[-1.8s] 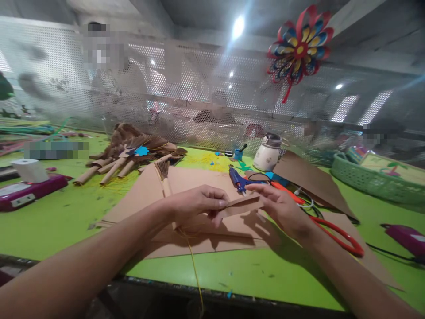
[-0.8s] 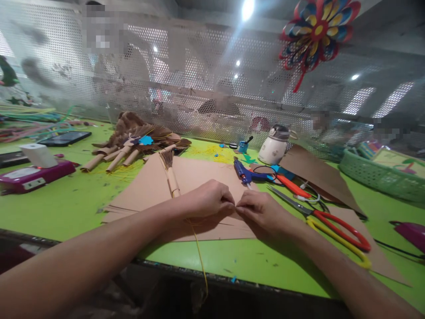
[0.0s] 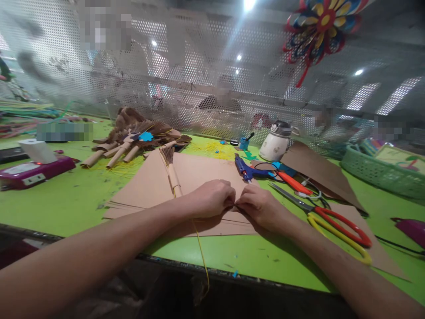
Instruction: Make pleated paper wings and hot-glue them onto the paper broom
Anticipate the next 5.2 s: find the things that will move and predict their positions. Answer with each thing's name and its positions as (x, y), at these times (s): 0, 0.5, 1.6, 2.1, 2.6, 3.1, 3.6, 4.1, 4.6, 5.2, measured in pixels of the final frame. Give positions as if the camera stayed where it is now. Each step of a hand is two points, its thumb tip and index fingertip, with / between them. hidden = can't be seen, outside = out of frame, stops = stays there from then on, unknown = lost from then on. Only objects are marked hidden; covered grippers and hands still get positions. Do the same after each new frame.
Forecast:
pleated brown paper strip: (235, 206) (237, 206) (236, 204) (239, 195) (241, 199) (241, 201) (243, 201) (243, 198) (251, 194) (255, 194)
left hand: (231, 202)/(231, 208) (232, 204)/(231, 207) (225, 201)/(232, 197) (240, 193)/(229, 209) (239, 199)/(234, 207) (240, 201)/(234, 207) (237, 202)/(232, 208) (238, 198)/(232, 208) (240, 197)/(232, 205) (245, 195)/(243, 205)
right hand: (238, 205)/(236, 209) (244, 206)/(244, 212) (250, 210)/(248, 215) (249, 202)/(242, 203) (246, 197)/(243, 204) (249, 199)/(250, 206) (250, 199)/(250, 207) (252, 194)/(259, 204) (269, 181)/(266, 196) (255, 196)/(251, 201)

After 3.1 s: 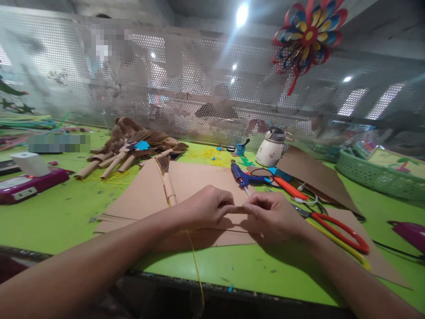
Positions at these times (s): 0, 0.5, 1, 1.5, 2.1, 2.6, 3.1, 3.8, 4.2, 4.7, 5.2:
pleated brown paper strip: (237, 210) (239, 210) (238, 207) (246, 203) (250, 203) (232, 212) (232, 213) (231, 214) (232, 213) (231, 213) (235, 215)
left hand: (236, 210)/(230, 216) (233, 211)/(229, 218) (234, 207)/(228, 218) (235, 206)/(227, 214) (240, 204)/(238, 214) (231, 211)/(230, 214) (228, 211)/(230, 212) (227, 212)/(229, 215) (222, 213)/(223, 214) (220, 213)/(219, 215) (227, 222)/(222, 223)
right hand: (245, 208)/(246, 214) (246, 207)/(246, 216) (248, 202)/(255, 213) (263, 189)/(261, 204) (250, 205)/(246, 210) (235, 214)/(235, 222) (237, 214)/(234, 217) (237, 214)/(236, 217) (241, 214)/(237, 218) (246, 217)/(239, 220) (246, 222)/(241, 227)

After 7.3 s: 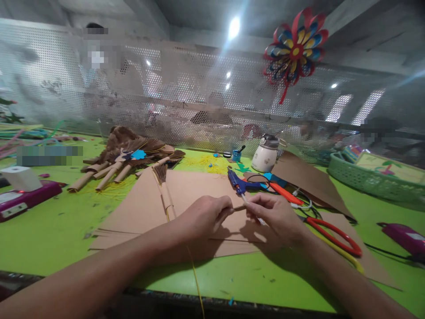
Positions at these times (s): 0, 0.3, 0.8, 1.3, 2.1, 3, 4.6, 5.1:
pleated brown paper strip: (238, 208) (241, 210) (239, 211) (240, 210) (240, 211) (236, 207) (213, 174) (215, 176)
red and yellow scissors: (311, 225) (311, 225) (311, 225) (311, 225) (311, 225) (311, 225) (308, 228) (292, 227)
left hand: (231, 214)/(228, 218) (234, 219)/(235, 221) (235, 215)/(233, 223) (234, 217)/(231, 225) (237, 214)/(227, 222) (238, 207)/(240, 218) (212, 174)/(212, 176) (213, 174)/(211, 176)
right hand: (246, 205)/(247, 211) (243, 208)/(246, 217) (241, 211)/(243, 214) (248, 205)/(251, 211) (247, 206)/(249, 213) (248, 197)/(244, 215) (327, 242)/(298, 215) unknown

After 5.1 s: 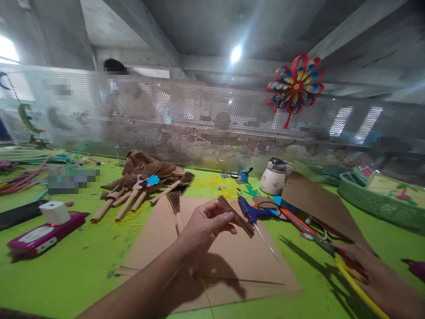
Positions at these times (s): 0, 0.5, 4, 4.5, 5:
pleated brown paper strip: (236, 217) (245, 228) (239, 223) stops
red and yellow scissors: (313, 266) (289, 268) hidden (332, 266) (332, 266)
left hand: (235, 216)/(232, 215) (244, 228)/(242, 229) (238, 221)/(233, 219) (241, 223)/(235, 222) (243, 227)/(244, 229)

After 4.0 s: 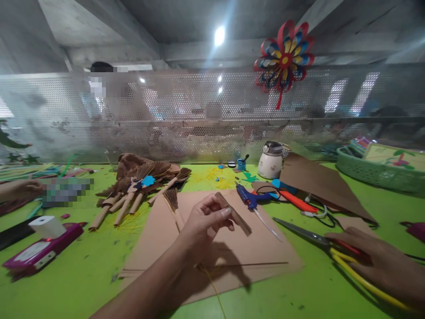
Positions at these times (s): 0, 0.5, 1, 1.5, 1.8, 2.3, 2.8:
pleated brown paper strip: (234, 214) (236, 215) (235, 216) (241, 228) (244, 232) (244, 230) (240, 227)
left hand: (232, 211)/(228, 210) (237, 213)/(231, 212) (239, 216)/(241, 218) (247, 226)/(245, 230) (250, 232)/(249, 236) (248, 229)/(246, 231) (246, 225)/(244, 230)

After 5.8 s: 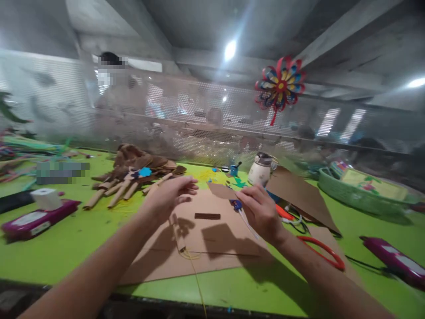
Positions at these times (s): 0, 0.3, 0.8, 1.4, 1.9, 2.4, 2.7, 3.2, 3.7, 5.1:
small brown paper rectangle: (224, 191) (217, 206) (229, 224) (230, 228) (226, 224) (226, 218) (226, 229) (226, 230) (224, 231) (229, 231)
left hand: (195, 179)/(199, 187) (217, 197)/(220, 199) (226, 211)/(232, 209) (225, 217)/(231, 211) (223, 214)/(220, 213) (220, 216)/(217, 222) (225, 214)/(222, 216) (217, 208)/(220, 199) (230, 215)/(233, 219) (228, 217)/(222, 213)
right hand: (244, 201)/(233, 195) (238, 216)/(224, 210) (238, 207)/(235, 213) (235, 215)/(235, 214) (236, 217)/(236, 213) (242, 217)/(238, 218) (236, 215)/(235, 218) (237, 211)/(235, 207) (237, 212)/(233, 209) (234, 217)/(235, 214)

